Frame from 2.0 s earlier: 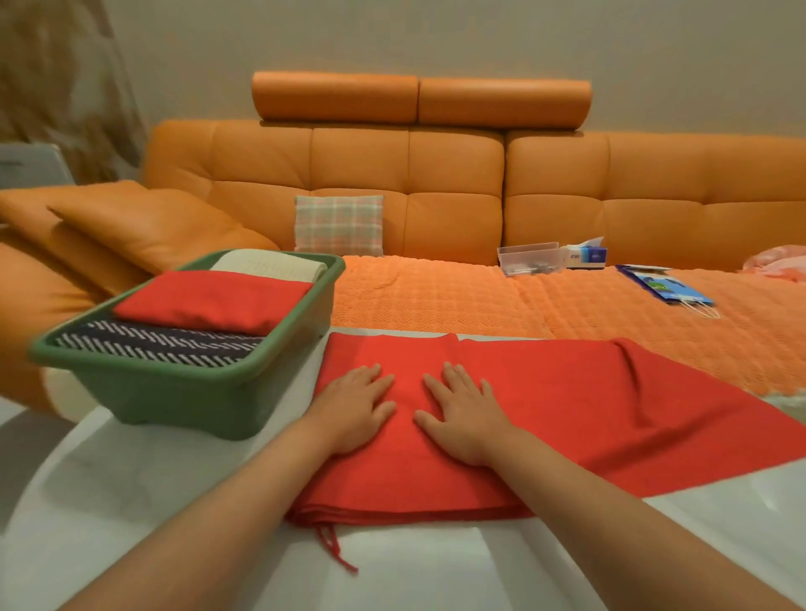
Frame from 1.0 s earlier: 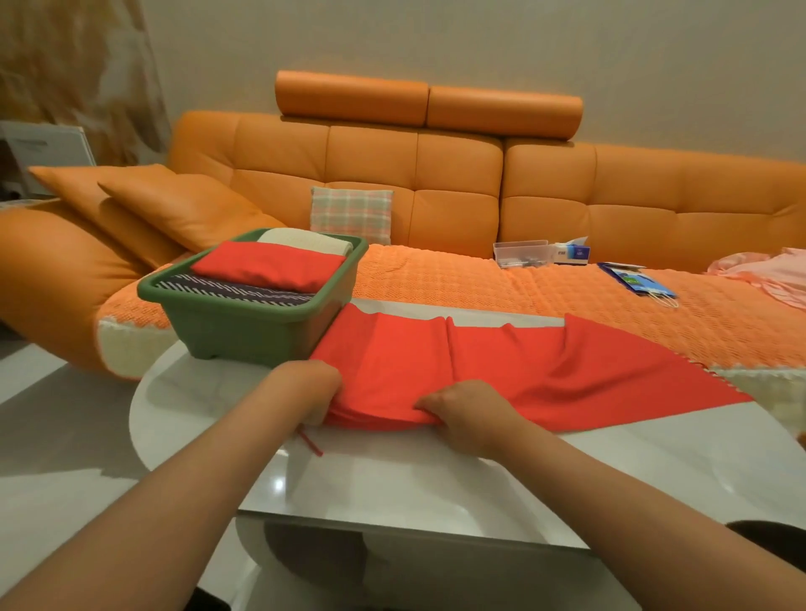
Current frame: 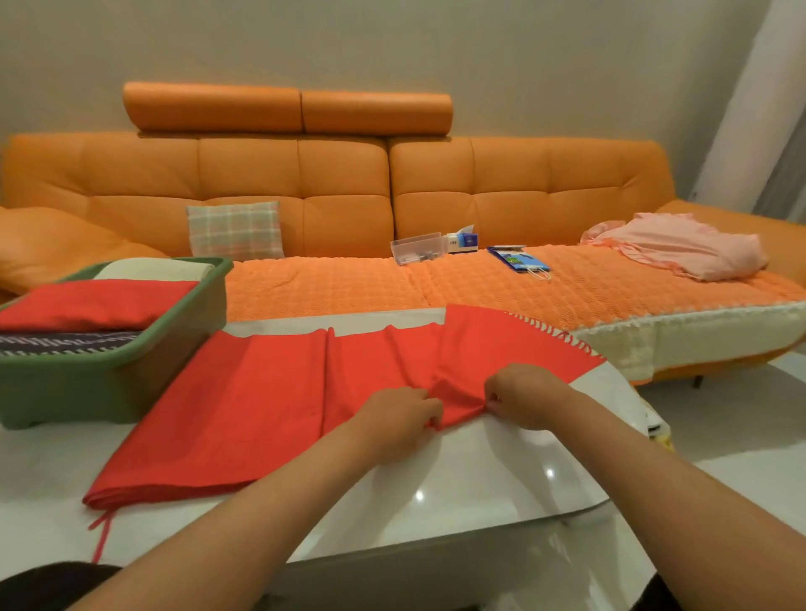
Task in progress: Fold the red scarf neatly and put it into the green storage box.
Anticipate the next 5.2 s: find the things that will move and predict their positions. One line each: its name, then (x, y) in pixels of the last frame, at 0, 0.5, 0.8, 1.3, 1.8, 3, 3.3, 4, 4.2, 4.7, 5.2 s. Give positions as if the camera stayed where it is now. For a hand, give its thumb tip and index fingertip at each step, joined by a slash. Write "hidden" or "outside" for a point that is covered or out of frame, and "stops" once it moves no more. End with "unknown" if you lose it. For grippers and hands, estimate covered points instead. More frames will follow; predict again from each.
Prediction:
red fringed scarf: (371, 378) (377, 384) (418, 418) (427, 416) (413, 384) (363, 386) (361, 382) (326, 386) (334, 410) (347, 411) (352, 414)
left hand: (434, 426)/(436, 419) (437, 390)/(446, 389) (448, 354)/(445, 347) (472, 363)/(464, 338) (576, 388)/(567, 362) (481, 361)/(489, 351) (443, 325)/(445, 326) (402, 388)/(424, 384) (377, 384)/(390, 387) (395, 346)/(400, 334) (364, 330)/(357, 332)
right hand: (493, 401)/(494, 405) (482, 367)/(473, 360) (487, 349)/(498, 333) (493, 347)/(499, 329) (623, 371)/(626, 381) (489, 389)/(496, 388) (476, 375)/(481, 385) (437, 407)/(453, 404) (402, 392)/(412, 392) (459, 340)/(439, 336) (437, 339)/(436, 327)

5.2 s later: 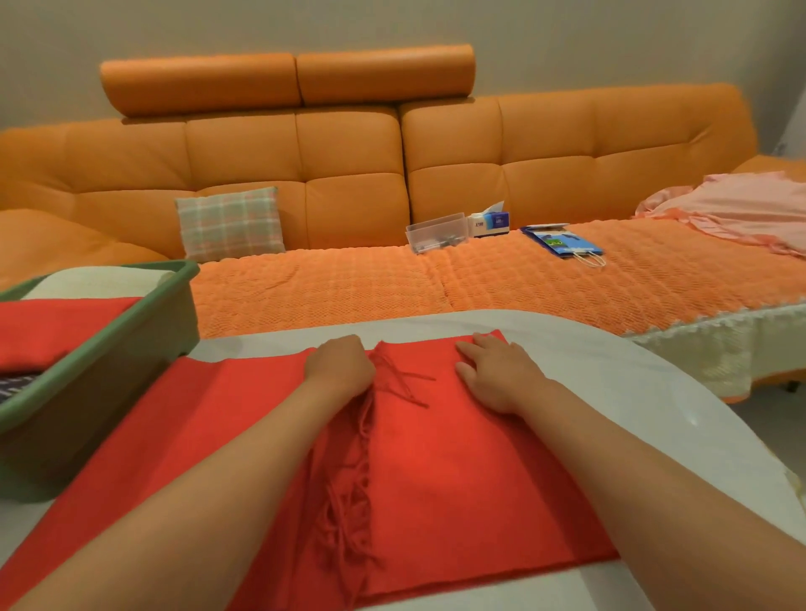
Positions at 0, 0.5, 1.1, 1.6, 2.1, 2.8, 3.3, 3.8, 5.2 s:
red fringed scarf: (346, 466) (333, 463) (293, 457) (284, 472) (297, 504) (318, 464) (330, 452) (278, 483) (330, 454)
left hand: (361, 351)/(354, 352) (337, 370)/(343, 364) outside/(306, 577) outside/(311, 609) (338, 464)/(363, 470) (540, 454)/(578, 460) (508, 449)/(540, 454) (187, 472)/(217, 470) (229, 487)/(283, 471)
right hand: (458, 361)/(457, 342) (448, 380)/(449, 349) (386, 483)/(361, 479) (387, 495)/(354, 490) (395, 466)/(374, 452) (535, 359)/(519, 352) (504, 339)/(501, 353) (294, 316)/(291, 321) (348, 421)/(338, 389)

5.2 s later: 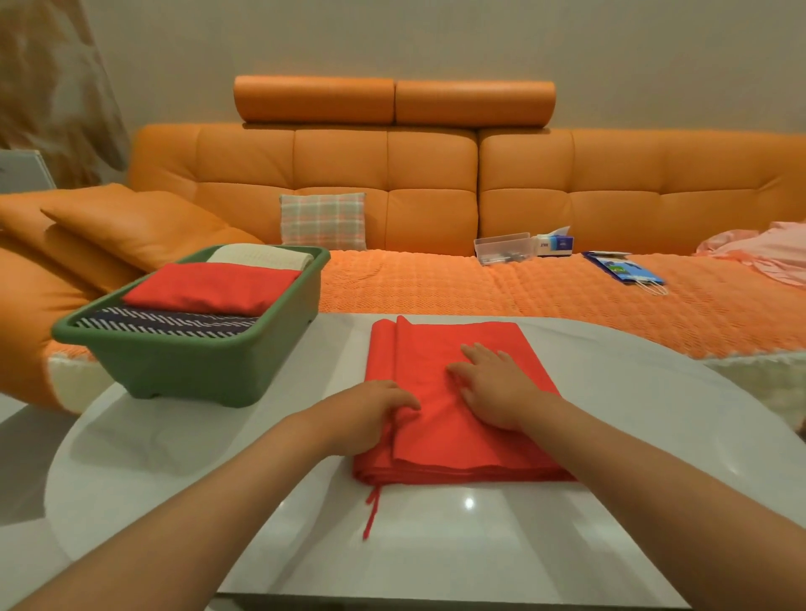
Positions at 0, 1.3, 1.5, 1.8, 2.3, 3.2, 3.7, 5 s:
red fringed scarf: (447, 406) (470, 388) (481, 391) (484, 402) (488, 416) (509, 393) (496, 398) (479, 410)
left hand: (381, 414)/(416, 410) (442, 429)/(459, 427) (492, 456)/(488, 444) (434, 482)/(446, 417) (458, 468)/(432, 456) (462, 352)/(468, 334) (462, 382)/(459, 357) (456, 465)/(454, 448)
right hand: (458, 384)/(447, 361) (527, 424)/(507, 428) (499, 432)/(489, 433) (514, 461)/(498, 445) (528, 474)/(519, 461) (566, 365)/(555, 361) (536, 389)/(515, 369) (521, 458)/(512, 451)

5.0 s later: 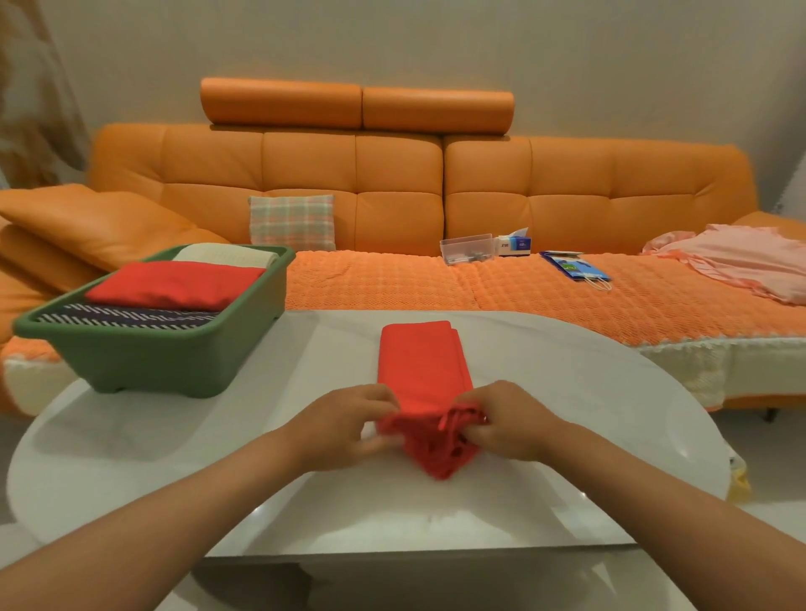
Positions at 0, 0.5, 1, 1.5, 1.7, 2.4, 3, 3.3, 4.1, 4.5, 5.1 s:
red fringed scarf: (426, 388) (428, 387) (422, 379) (431, 375) (430, 368) (417, 379) (416, 380) (416, 383) (307, 273) (222, 224) (223, 252)
left hand: (403, 435)/(403, 423) (389, 341)/(387, 334) (442, 399)/(430, 354) (415, 384)/(414, 371) (406, 346)/(396, 369) (414, 357)/(417, 349) (412, 354)/(416, 344) (411, 393)/(406, 348) (287, 289)/(304, 242) (193, 239)/(215, 198) (211, 246)/(216, 230)
right hand: (461, 428)/(456, 424) (444, 371)/(440, 365) (432, 380)/(431, 363) (460, 380)/(439, 359) (455, 353)/(456, 341) (422, 358)/(416, 341) (421, 365)/(420, 335) (442, 410)/(423, 349) (332, 280)/(318, 246) (260, 232)/(235, 209) (223, 255)/(234, 246)

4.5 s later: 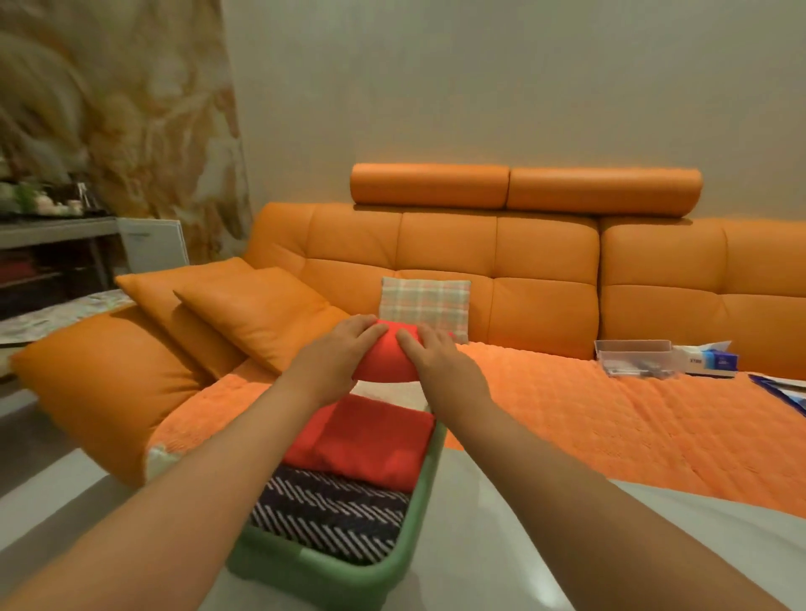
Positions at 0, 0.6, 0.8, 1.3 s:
red fringed scarf: (388, 354) (377, 375) stops
left hand: (354, 370)/(385, 322) (365, 368)/(370, 344) (361, 375)/(366, 359) (363, 376)/(365, 353)
right hand: (431, 368)/(405, 337) (381, 387)/(388, 367) (376, 376)/(391, 375) (370, 389)/(386, 369)

